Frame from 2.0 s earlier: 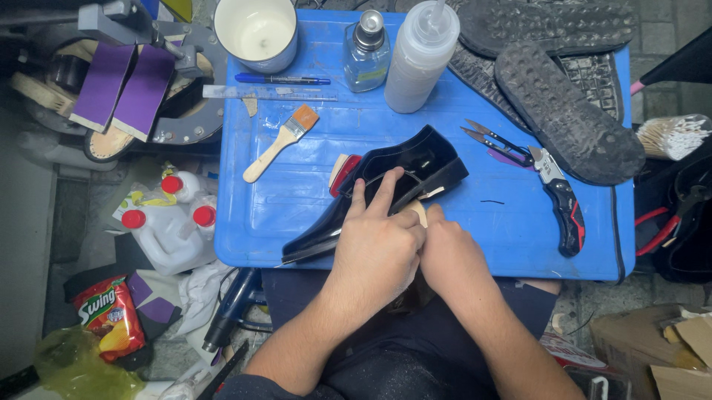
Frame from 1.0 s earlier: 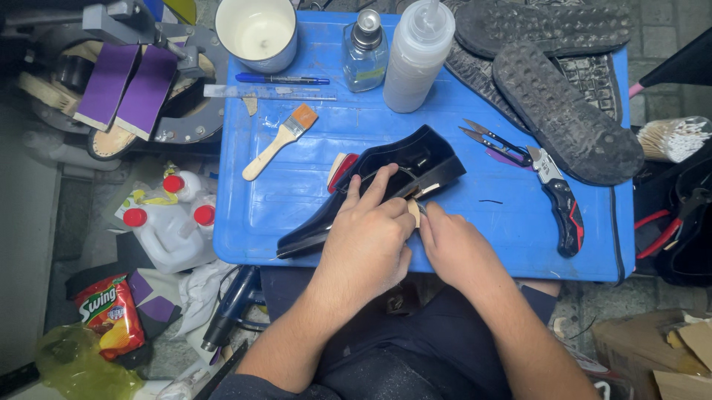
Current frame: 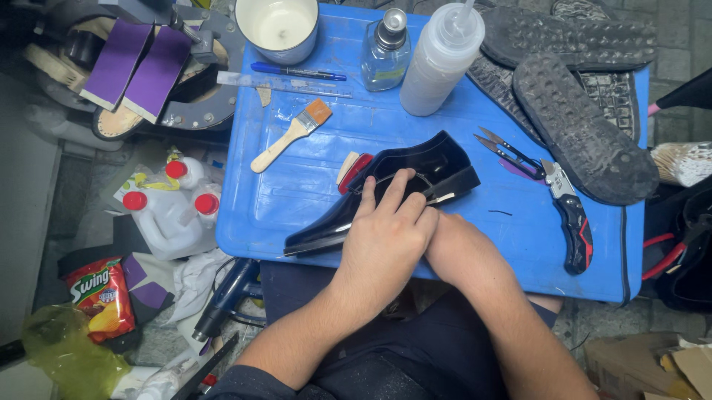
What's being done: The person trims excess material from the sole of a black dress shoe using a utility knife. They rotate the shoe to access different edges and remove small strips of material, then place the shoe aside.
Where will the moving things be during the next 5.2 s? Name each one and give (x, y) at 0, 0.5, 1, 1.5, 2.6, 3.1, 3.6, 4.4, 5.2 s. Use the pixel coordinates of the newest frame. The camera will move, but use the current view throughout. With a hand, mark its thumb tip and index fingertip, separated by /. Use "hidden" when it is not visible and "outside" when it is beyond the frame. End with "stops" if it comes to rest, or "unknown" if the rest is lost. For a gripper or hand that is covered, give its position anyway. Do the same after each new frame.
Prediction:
black dress shoe: (382, 194) (378, 192) (375, 191) (378, 189) (383, 195) (386, 204) (387, 209) (391, 212) (398, 225)
left hand: (420, 228)/(426, 211) (413, 216)/(417, 204) (410, 211)/(412, 201) (410, 208)/(415, 198) (300, 172)/(306, 158) (328, 242)/(320, 203) (311, 237)/(327, 196) (348, 230)/(343, 186) (397, 195)/(396, 162)
right hand: (425, 237)/(427, 237) (426, 225)/(433, 232) (424, 224)/(429, 231) (424, 223)/(429, 231) (484, 210)/(510, 184) (450, 184)/(479, 142) (447, 199)/(474, 149) (432, 204)/(460, 161) (432, 221)/(467, 190)

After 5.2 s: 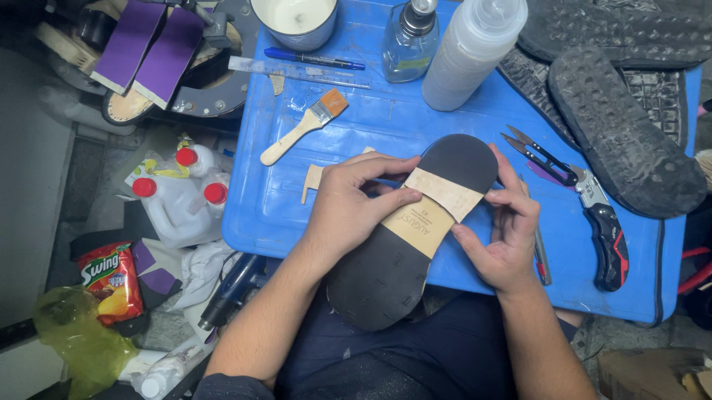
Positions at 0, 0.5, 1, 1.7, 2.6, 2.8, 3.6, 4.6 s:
black dress shoe: (414, 228) (427, 233) (441, 240) (455, 245) (458, 243) (460, 242) (448, 247) (454, 242)
left hand: (415, 196)/(417, 161) (429, 186)/(418, 187) (452, 194)/(455, 144) (494, 231)/(466, 153) (497, 229)/(476, 151) (497, 228)/(474, 151) (461, 205)/(448, 153) (449, 291)/(400, 201)
right hand: (450, 226)/(492, 195) (473, 224)/(502, 192) (478, 216)/(501, 187) (474, 211)/(488, 182) (478, 210)/(494, 179) (490, 208)/(522, 176) (467, 222)/(472, 192) (479, 223)/(474, 203)

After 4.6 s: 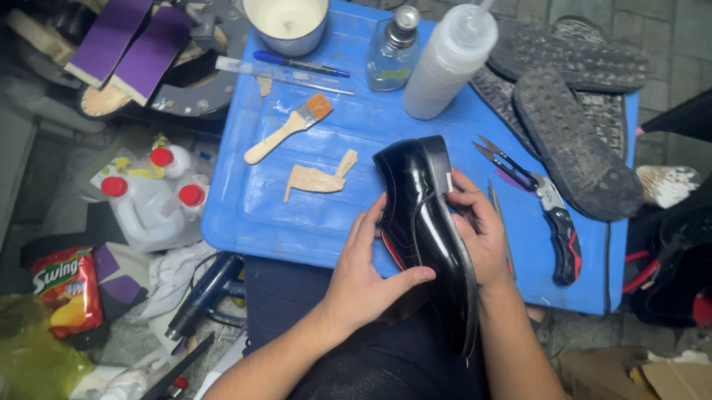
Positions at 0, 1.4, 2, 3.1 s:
black dress shoe: (432, 236) (655, 248) (662, 233) (662, 233)
beige scrap of sole material: (318, 180) (356, 176) (371, 173) (608, 275)
left hand: (429, 278)/(382, 195) (342, 190)/(339, 169) (379, 194)/(365, 160) (338, 187)/(337, 173)
right hand: (453, 218)/(448, 200) (646, 255)/(663, 254) (596, 264)/(618, 267) (618, 274)/(620, 274)

